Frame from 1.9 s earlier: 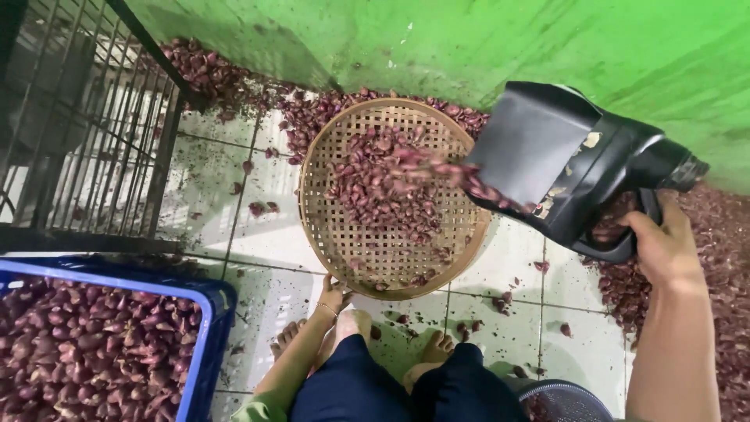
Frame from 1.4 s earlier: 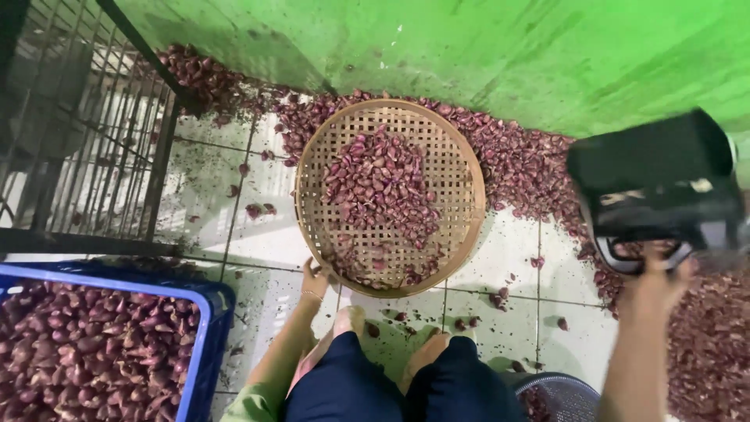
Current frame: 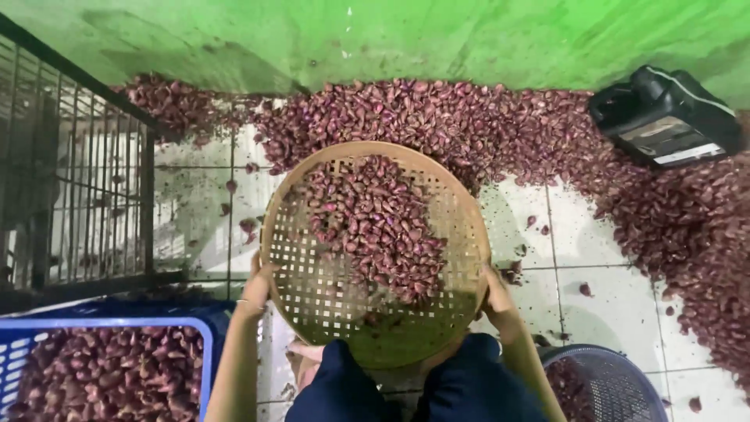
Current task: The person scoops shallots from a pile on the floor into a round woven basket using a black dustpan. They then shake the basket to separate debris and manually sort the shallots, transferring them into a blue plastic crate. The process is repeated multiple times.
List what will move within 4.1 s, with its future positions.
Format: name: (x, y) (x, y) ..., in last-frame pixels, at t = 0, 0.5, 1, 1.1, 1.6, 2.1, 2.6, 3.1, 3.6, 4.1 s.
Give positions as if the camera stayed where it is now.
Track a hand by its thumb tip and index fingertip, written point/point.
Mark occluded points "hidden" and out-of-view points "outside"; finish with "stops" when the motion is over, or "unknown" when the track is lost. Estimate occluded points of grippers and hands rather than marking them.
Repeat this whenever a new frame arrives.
round woven bamboo basket: (375, 254) (396, 231) (388, 262) (376, 268) (344, 261) (320, 260) (344, 262) (394, 253) (389, 245) (387, 243)
scoopful of shallots: (377, 225) (421, 194) (385, 216) (375, 222) (350, 221) (327, 219) (341, 218) (379, 210) (369, 193) (369, 181)
left hand: (285, 263)/(275, 250) (311, 225)/(285, 192) (301, 293)/(302, 286) (294, 303)/(293, 297) (259, 287)/(245, 285) (239, 281)/(232, 285) (285, 313)/(274, 303) (298, 225)/(293, 241) (269, 214)/(264, 228) (271, 225)/(267, 232)
right hand: (480, 258)/(485, 257) (486, 267)/(491, 264) (473, 284)/(491, 254) (464, 291)/(478, 268) (431, 315)/(451, 281) (463, 294)/(458, 289) (483, 266)/(482, 267) (488, 211)/(495, 216) (495, 200)/(499, 188) (496, 218)/(505, 224)

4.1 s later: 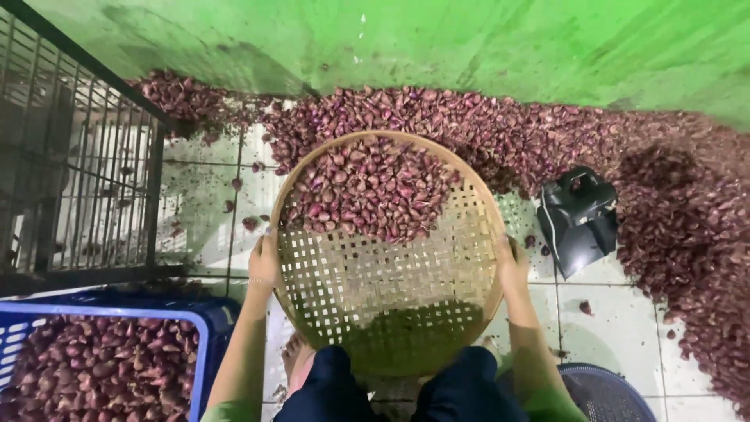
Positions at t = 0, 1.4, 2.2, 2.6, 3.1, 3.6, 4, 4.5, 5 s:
round woven bamboo basket: (388, 252) (409, 220) (395, 243) (391, 247) (390, 275) (395, 263) (405, 220) (398, 243) (393, 248)
scoopful of shallots: (373, 189) (392, 150) (366, 177) (364, 188) (366, 216) (371, 215) (386, 163) (365, 183) (360, 194)
left hand: (272, 228)/(267, 234) (270, 218)/(272, 202) (260, 220)/(261, 210) (253, 229)/(257, 217) (263, 238)/(263, 232) (268, 225)/(260, 224) (252, 218)/(255, 206) (258, 220)/(257, 215) (263, 222)/(260, 219)
right hand: (499, 233)/(508, 239) (544, 217)/(541, 210) (522, 220)/(519, 216) (520, 233)/(517, 229) (504, 242)/(505, 240) (514, 238)/(513, 233) (545, 221)/(543, 210) (525, 218)/(524, 211) (511, 217)/(514, 214)

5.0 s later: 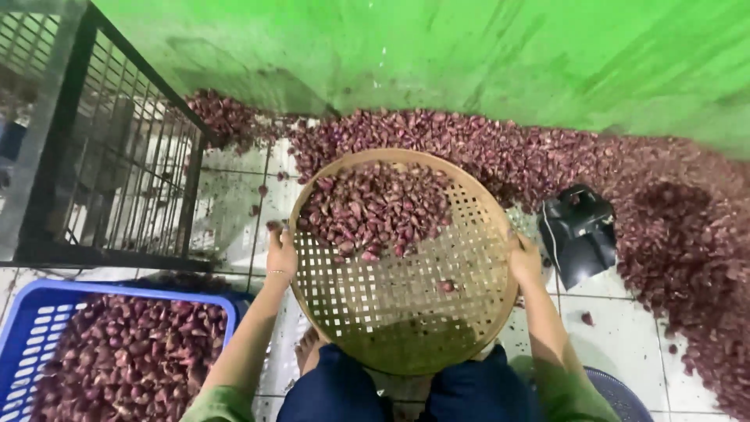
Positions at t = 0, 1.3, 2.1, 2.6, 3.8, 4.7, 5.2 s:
round woven bamboo basket: (402, 260) (463, 216) outside outside outside outside (408, 419)
scoopful of shallots: (375, 209) (387, 185) outside outside outside outside (376, 399)
left hand: (285, 233)/(282, 231) (110, 184)/(145, 143) outside/(235, 401) (335, 342)/(336, 318) (368, 345)/(368, 315) (280, 397)/(302, 367) (223, 374)/(231, 336)
right hand: (511, 240)/(514, 238) (741, 216)/(740, 192) (610, 407)/(610, 379) (461, 299)/(454, 287) (390, 274)/(402, 265) (555, 384)/(474, 361) outside

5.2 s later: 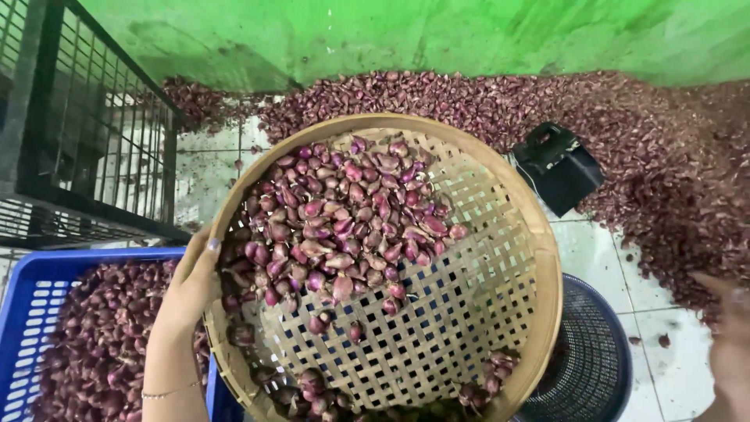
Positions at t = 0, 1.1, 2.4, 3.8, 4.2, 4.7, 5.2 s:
round woven bamboo basket: (382, 281) (403, 279) (408, 279) (387, 275) stops
scoopful of shallots: (340, 225) (331, 236) (345, 233) (334, 225) (335, 226) (318, 235) (339, 229)
left hand: (215, 242)/(220, 224) (235, 282)/(233, 247) (238, 278)/(237, 253) (331, 265)/(331, 235) (352, 315)/(361, 300) (368, 342)/(376, 318) (308, 206)/(321, 182)
right hand: (719, 294)/(697, 269) (382, 145)/(377, 134) (594, 254)/(595, 229) (374, 272)/(366, 248) (437, 257)/(419, 239) (351, 192)/(351, 186) (436, 197)/(413, 186)

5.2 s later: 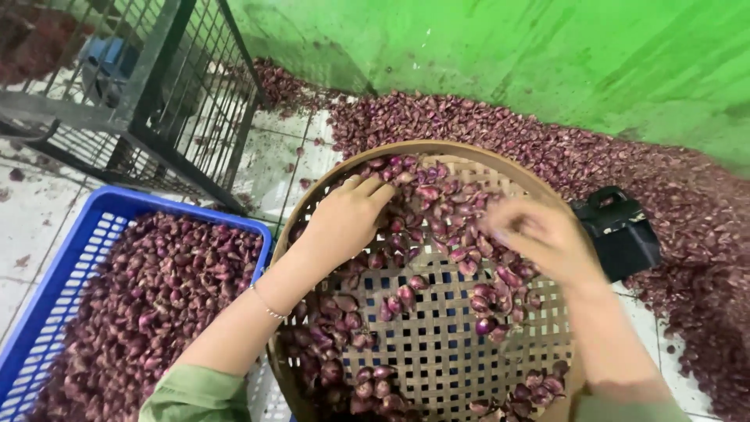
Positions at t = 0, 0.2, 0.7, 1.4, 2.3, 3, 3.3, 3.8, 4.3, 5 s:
round woven bamboo basket: (434, 299) (434, 299) (434, 299) (434, 299) (434, 299) (434, 299) (434, 299) (443, 303) (444, 299) (449, 295)
scoopful of shallots: (410, 246) (420, 245) (409, 248) (395, 260) (416, 267) (415, 275) (386, 295) (378, 306) (390, 333) (403, 348)
left hand: (373, 213)/(392, 194) (383, 198)/(408, 180) (407, 258)/(432, 239) (412, 280)/(425, 266) (468, 245)/(472, 235) (454, 302)/(458, 291) (434, 359)/(450, 360) (291, 294)/(279, 263) (281, 279)/(282, 254) (279, 276)/(284, 253)
right hand: (510, 239)/(486, 222) (668, 361)/(629, 342) (513, 256)/(498, 237) (446, 246)/(436, 242) (672, 394)/(655, 365) (485, 238)/(480, 210) (475, 285)/(465, 270) (392, 234)/(385, 201) (393, 324)/(392, 310) (411, 249)/(410, 238)

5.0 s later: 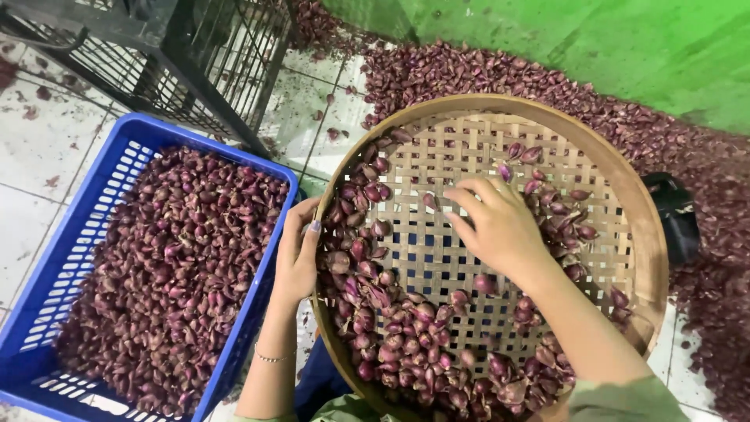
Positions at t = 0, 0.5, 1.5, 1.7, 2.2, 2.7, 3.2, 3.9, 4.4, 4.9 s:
round woven bamboo basket: (489, 264) (482, 261) (462, 258) stops
scoopful of shallots: (434, 311) (438, 302) (454, 310) (453, 311) (462, 315) (465, 303) (455, 293) (463, 279) (471, 282) (458, 281)
left hand: (313, 224)/(320, 200) (312, 220)/(319, 197) (397, 226)/(397, 215) (437, 233)/(443, 221) (505, 270)/(515, 262) (500, 159)/(515, 144) (490, 170)/(499, 158) (458, 218)/(471, 210) (458, 222)/(461, 207) (491, 247)/(506, 232)
right hand: (454, 212)/(454, 200) (385, 302)/(388, 284) (551, 288)/(557, 277) (542, 285)/(544, 275) (570, 296)/(545, 277) outside/(703, 396) (621, 278)/(620, 271) (520, 162)/(519, 157) (707, 240)/(713, 229) (503, 297)/(520, 264)

